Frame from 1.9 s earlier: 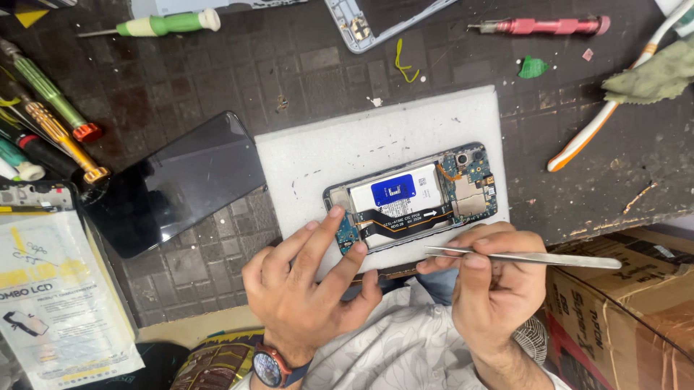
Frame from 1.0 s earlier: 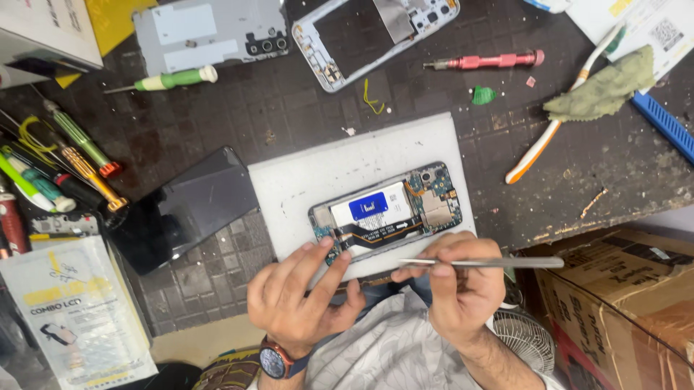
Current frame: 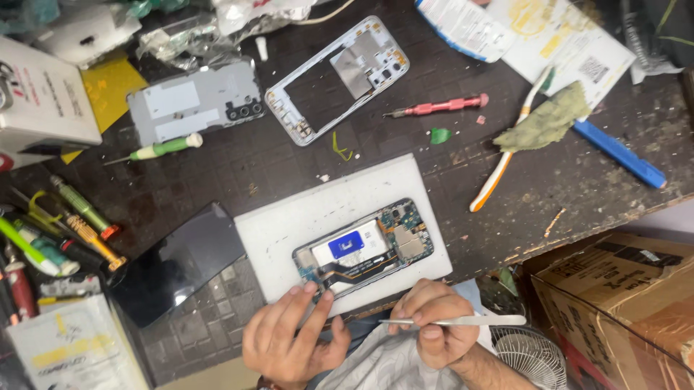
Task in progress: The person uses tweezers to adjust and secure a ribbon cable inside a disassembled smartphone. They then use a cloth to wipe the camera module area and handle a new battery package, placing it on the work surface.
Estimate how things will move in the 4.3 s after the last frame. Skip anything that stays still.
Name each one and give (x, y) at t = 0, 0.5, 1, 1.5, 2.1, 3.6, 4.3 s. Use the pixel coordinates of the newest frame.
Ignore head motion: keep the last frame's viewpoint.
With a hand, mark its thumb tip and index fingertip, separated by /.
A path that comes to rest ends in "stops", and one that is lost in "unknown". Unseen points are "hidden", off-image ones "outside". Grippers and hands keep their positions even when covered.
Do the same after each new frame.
metal tweezers: (453, 321) (461, 322) (479, 312) (475, 298) (467, 279) (520, 201) (562, 175)
left hand: (332, 314)/(326, 294) (346, 317)/(335, 296) (415, 284)/(417, 245) (410, 266)/(413, 237) (402, 260)/(404, 234) (398, 257)/(400, 229) (384, 280)/(380, 266)
right hand: (430, 329)/(420, 315) (438, 329)/(422, 318) (469, 323)/(448, 321) (475, 307)/(451, 311) (472, 279)/(452, 298) (512, 205)/(508, 185) (553, 193)/(553, 182)

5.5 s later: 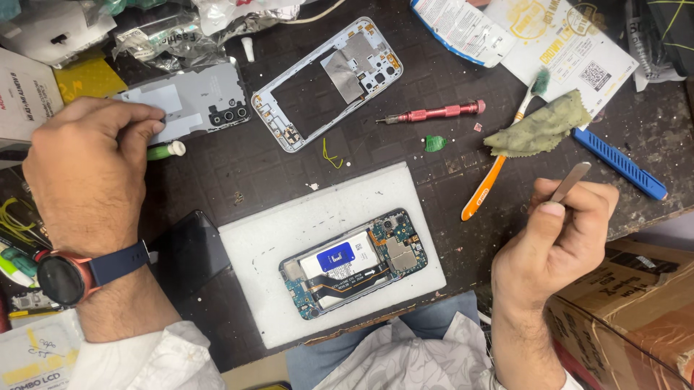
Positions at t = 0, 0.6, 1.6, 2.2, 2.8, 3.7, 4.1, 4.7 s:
metal tweezers: (564, 190) (460, 181) (419, 155) stops
green cleaning cloth: (540, 128) (540, 128) (546, 223) (392, 334) (408, 312) (394, 337) (405, 369) (416, 376)
small camera module: hidden (97, 179) (347, 362) (375, 350) (375, 352) (375, 354) hidden hidden
left hand: (156, 122)/(149, 112) (104, 190)/(97, 185) (334, 359)/(351, 356) (373, 355)/(374, 341) (381, 365)/(377, 345) (362, 357)/(357, 349) (381, 383)/(369, 374) (397, 385)/(383, 376)
right hand: (553, 200)/(543, 195) (460, 191)/(463, 183) (582, 228)/(562, 231) (382, 385)/(385, 370) (390, 389)/outside (404, 383)/(413, 371) (390, 375)/(393, 360) (402, 379)/(405, 359)

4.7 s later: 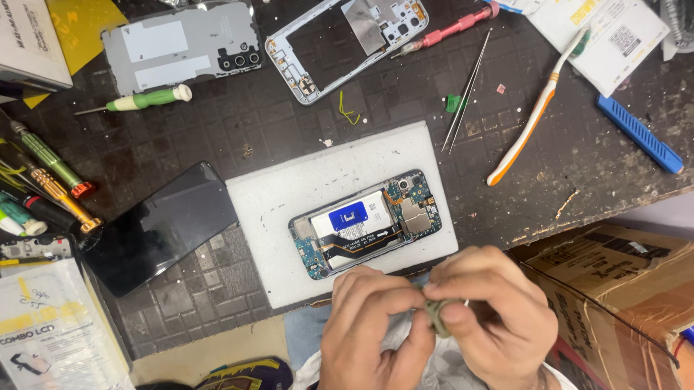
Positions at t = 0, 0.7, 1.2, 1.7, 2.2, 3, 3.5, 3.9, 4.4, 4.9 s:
green cleaning cloth: (437, 314) (474, 115) stops
small camera module: hidden (392, 297) (417, 311) (419, 226) (381, 181) (382, 182) (385, 178) (385, 177) (378, 182) (378, 182)
left hand: (429, 309)/(416, 297) (387, 306)/(384, 302) (412, 317)/(409, 311) (377, 257)/(366, 241) (389, 228)/(378, 210) (395, 224)/(382, 193) (396, 222)/(383, 184) (392, 223)/(376, 191) (380, 223)/(364, 194) (376, 225)/(359, 191)
right hand: (436, 300)/(438, 284) (436, 286)/(451, 259) (418, 320)/(427, 297) (426, 231)/(425, 214) (387, 183)/(382, 170) (390, 184)/(384, 172) (395, 181)/(388, 166) (404, 193)/(398, 177) (403, 209)/(392, 194) (396, 212)/(381, 191)

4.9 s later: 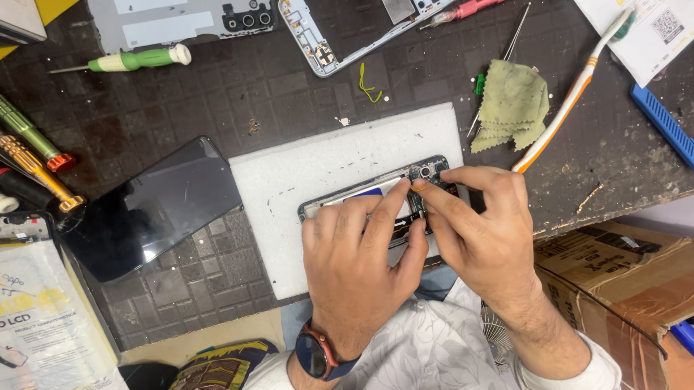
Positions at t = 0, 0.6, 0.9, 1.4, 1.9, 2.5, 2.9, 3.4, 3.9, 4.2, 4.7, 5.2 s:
left hand: (417, 221)/(402, 182) (413, 224)/(395, 180) (412, 226)/(398, 180) (418, 221)/(399, 202) (420, 217)/(405, 200) (421, 200)/(420, 171) (419, 199)/(418, 173) (416, 201)/(416, 178) (418, 202)/(416, 179) (421, 203)/(419, 180) (422, 198)/(421, 179) (419, 190)/(416, 179)
right hand: (433, 206)/(422, 182) (433, 192)/(423, 181) (432, 197)/(422, 185) (443, 195)/(421, 185) (443, 204)/(421, 183) (454, 189)/(434, 178) (452, 184)/(428, 183) (459, 171)/(426, 184) (470, 166)/(431, 181) (465, 173)/(437, 181) (476, 194)/(447, 185) (464, 204)/(427, 190)

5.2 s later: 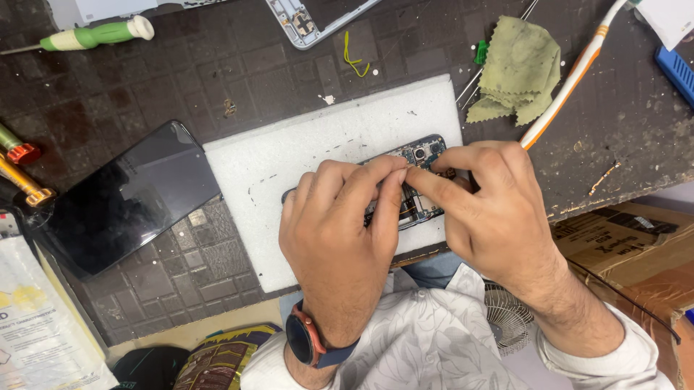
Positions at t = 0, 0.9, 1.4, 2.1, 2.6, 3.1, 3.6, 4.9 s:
right hand: (456, 189)/(412, 174) (469, 179)/(421, 163) (465, 185)/(423, 164) (447, 206)/(409, 168) (445, 200)/(412, 166) (448, 209)/(412, 170) (446, 207)/(416, 168) (464, 182)/(415, 163)

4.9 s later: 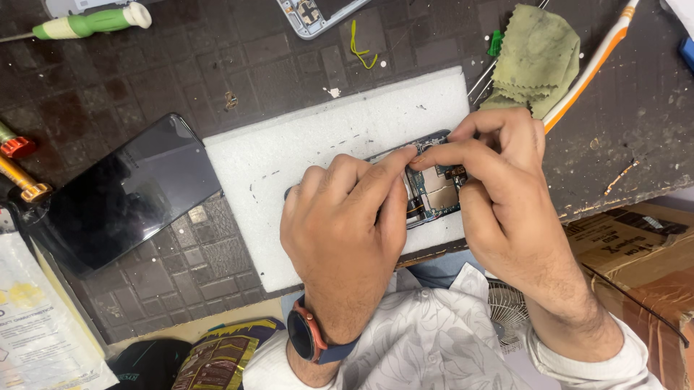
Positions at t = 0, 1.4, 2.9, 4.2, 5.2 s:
small camera module: hidden hidden (410, 172) (423, 160) (423, 155)
left hand: (397, 177)/(406, 149) (404, 189)/(400, 173) (421, 221)/(411, 183) (428, 214)/(420, 174) (427, 210)/(412, 171)
right hand: (480, 183)/(427, 162) (422, 177)/(426, 163) (419, 170)/(421, 158) (448, 152)/(431, 146) (427, 154)/(436, 137)

